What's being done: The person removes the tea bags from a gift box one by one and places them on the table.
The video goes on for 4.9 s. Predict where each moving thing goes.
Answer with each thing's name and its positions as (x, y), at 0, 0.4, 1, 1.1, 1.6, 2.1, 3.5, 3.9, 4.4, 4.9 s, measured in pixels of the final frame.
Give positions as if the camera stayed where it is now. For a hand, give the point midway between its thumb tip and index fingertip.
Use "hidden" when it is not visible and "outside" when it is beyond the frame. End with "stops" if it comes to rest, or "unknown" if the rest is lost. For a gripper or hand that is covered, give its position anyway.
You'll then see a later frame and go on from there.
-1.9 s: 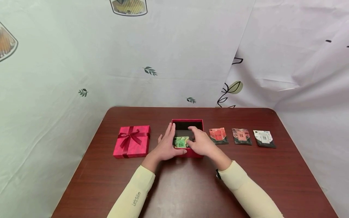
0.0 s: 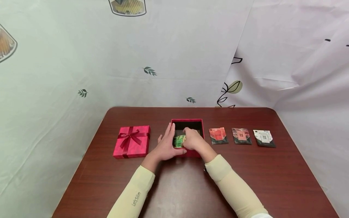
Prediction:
light green tea bag: (181, 142) (179, 142) (179, 141) (179, 140) (184, 135) (187, 132) (202, 137) (208, 139) (213, 144) (219, 148)
right hand: (180, 140) (179, 140) (178, 140) (178, 139) (183, 133) (187, 129) (204, 136) (210, 138) (217, 143) (223, 147)

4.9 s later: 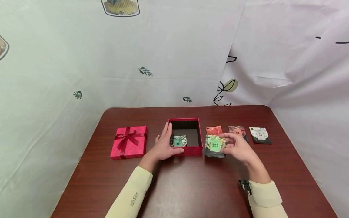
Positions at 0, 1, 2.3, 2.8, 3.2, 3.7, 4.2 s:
light green tea bag: (215, 146) (218, 157) stops
right hand: (219, 145) (220, 156) (221, 159) (224, 150) (221, 143) (212, 134) (202, 131)

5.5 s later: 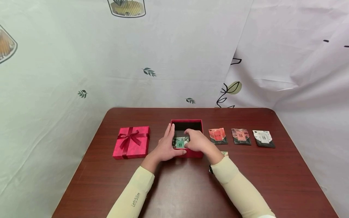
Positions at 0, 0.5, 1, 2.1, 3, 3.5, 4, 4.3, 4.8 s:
teal tea bag: (181, 144) (180, 144) (180, 143) (179, 142) (184, 137) (189, 136) (196, 136) (200, 136) (206, 135)
right hand: (182, 141) (180, 143) (180, 144) (178, 141) (184, 135) (189, 133) (197, 134) (202, 134) (209, 134)

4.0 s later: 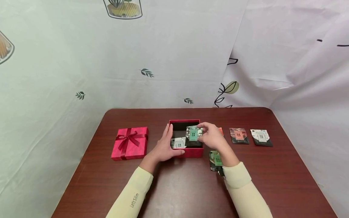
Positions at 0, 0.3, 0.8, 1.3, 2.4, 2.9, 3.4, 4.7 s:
teal tea bag: (194, 136) (198, 136) (204, 135) (210, 136) (226, 144) (231, 147) (235, 151) (241, 158)
right hand: (195, 134) (200, 134) (207, 134) (214, 135) (231, 142) (236, 146) (240, 150) (245, 158)

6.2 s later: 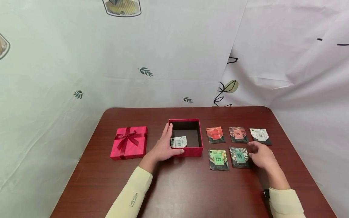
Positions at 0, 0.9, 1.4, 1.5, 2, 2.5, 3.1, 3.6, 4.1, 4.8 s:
right hand: (249, 150) (242, 136) (232, 130) (230, 129) (218, 126) (204, 128) (191, 131) (182, 136) (178, 139) (176, 141)

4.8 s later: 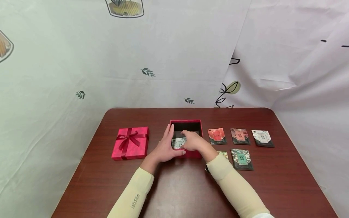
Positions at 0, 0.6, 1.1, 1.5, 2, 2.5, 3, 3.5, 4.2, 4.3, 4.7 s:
white tea bag: (179, 144) (179, 144) (179, 144) (179, 144) (178, 143) (179, 143) (181, 139) (186, 135) (195, 132) (197, 132) (204, 133)
right hand: (178, 142) (177, 143) (176, 142) (177, 143) (177, 145) (177, 144) (180, 138) (186, 133) (197, 131) (199, 131) (206, 132)

